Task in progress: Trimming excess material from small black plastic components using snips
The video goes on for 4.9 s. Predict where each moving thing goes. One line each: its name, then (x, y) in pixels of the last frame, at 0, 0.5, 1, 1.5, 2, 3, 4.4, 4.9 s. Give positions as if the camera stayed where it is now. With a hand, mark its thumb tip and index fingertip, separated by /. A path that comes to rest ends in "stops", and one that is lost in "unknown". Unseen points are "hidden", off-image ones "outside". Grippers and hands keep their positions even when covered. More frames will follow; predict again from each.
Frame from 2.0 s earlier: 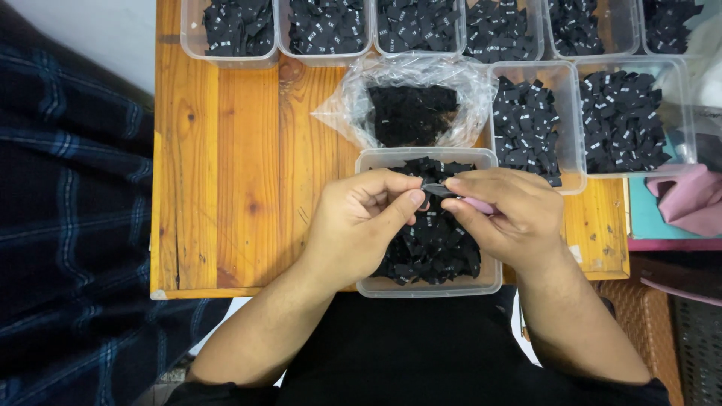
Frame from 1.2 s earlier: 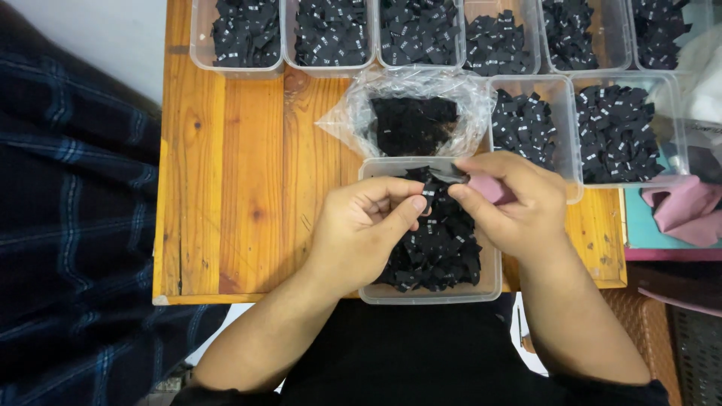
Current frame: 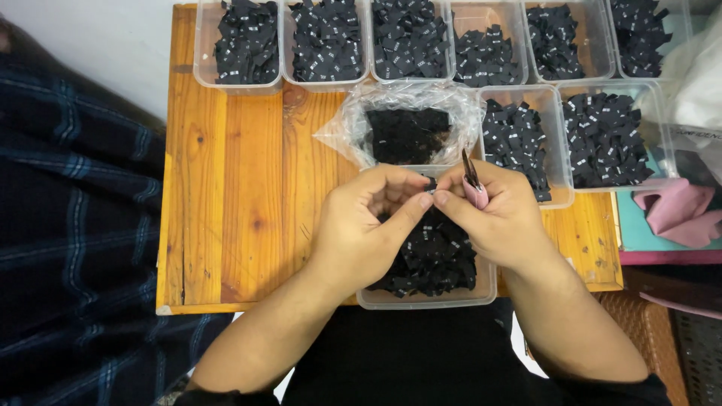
pink-handled thread snips: (473, 185) (484, 182) (503, 173) (508, 171) (530, 171) (513, 192) (588, 172) (561, 200)
small black label with white print: (432, 188) (439, 186) (457, 173) (460, 166) (476, 165) hidden hidden hidden
left hand: (430, 195)/(428, 179) (413, 164)/(423, 162) (409, 138)/(409, 146) (387, 140)/(406, 133) (417, 158)/(425, 147) (429, 199)/(424, 169) (377, 156)/(394, 149) (393, 209)/(400, 215)
right hand: (437, 194)/(440, 188) (449, 191)/(450, 187) (461, 181)/(463, 177) (462, 174)/(467, 169) (482, 165)/(488, 161) (474, 187)/(469, 175) (552, 158)/(550, 167) (529, 192)/(490, 181)

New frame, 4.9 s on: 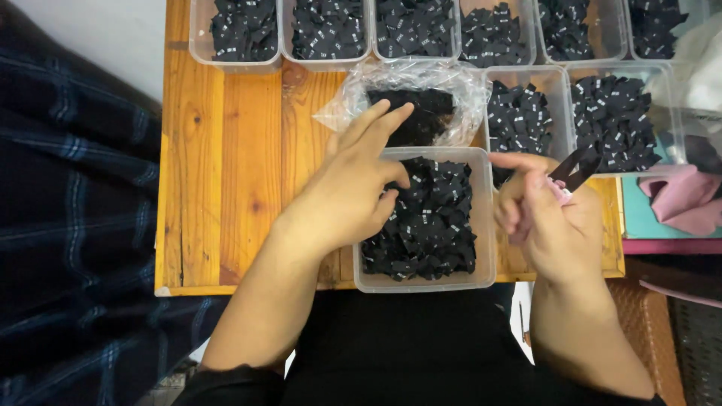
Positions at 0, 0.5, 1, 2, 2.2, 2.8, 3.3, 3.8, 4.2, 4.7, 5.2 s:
pink-handled thread snips: (565, 182) (528, 187) (524, 194) (507, 204) (507, 203) (462, 184) (444, 180) (444, 175) (451, 184) stops
small black label with white print: hidden hidden hidden (442, 214) (444, 211) (418, 166) (425, 159) (424, 164) stops
left hand: (392, 191)/(400, 198) (391, 191)/(395, 205) (408, 191)/(403, 202) (414, 227)/(428, 229) (424, 222)/(433, 216) (412, 169)/(415, 166) (412, 155)/(420, 152) (415, 163)/(421, 158) (413, 164)/(419, 165) stops
right hand: (532, 173)/(492, 163) (487, 184)/(463, 166) (485, 194)/(460, 172) (455, 211)/(455, 212) (455, 209)/(456, 209) (437, 190)/(430, 168) (440, 182)/(423, 185) (444, 184)/(440, 166) (444, 189)/(445, 174) stops

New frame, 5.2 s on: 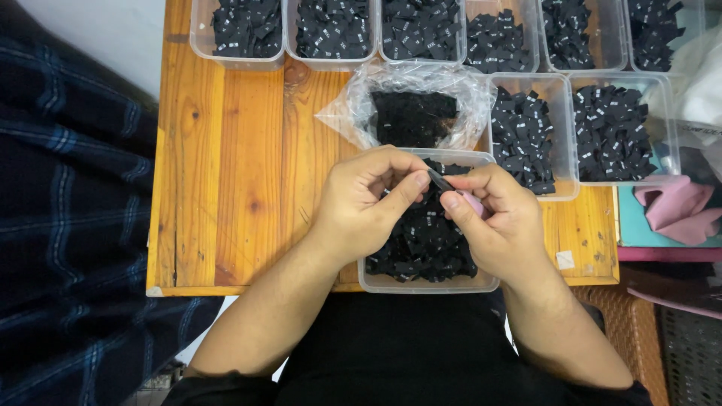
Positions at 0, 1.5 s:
pink-handled thread snips: (456, 193) (467, 176)
left hand: (423, 173)/(428, 175) (420, 170)/(428, 152)
right hand: (449, 195)/(450, 182) (465, 180)/(468, 173)

